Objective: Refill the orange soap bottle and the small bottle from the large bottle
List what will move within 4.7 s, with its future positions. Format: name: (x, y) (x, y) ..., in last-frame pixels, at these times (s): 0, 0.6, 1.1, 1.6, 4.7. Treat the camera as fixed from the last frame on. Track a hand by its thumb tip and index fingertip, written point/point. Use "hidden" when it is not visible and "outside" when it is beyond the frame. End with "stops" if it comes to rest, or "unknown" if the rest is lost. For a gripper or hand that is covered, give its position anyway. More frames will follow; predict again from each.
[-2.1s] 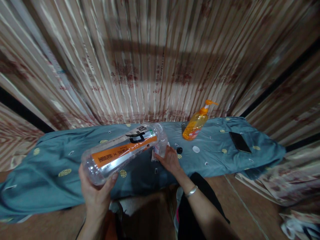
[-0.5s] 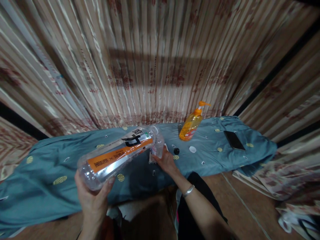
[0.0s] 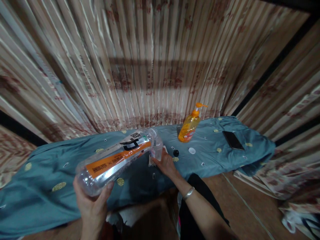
left hand: (112, 178)/(86, 167) (111, 178)/(85, 166) (111, 177)/(85, 165) (112, 178)/(85, 165) (112, 176)/(98, 164)

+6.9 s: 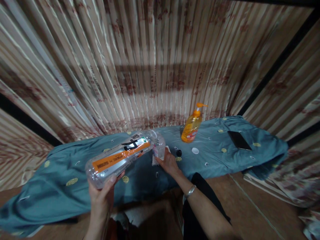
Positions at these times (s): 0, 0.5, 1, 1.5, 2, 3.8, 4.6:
left hand: (117, 171)/(105, 160) (116, 171)/(99, 159) (114, 173)/(98, 163) (116, 176)/(95, 164) (118, 176)/(95, 164) (119, 172)/(106, 160) (113, 170)/(108, 163)

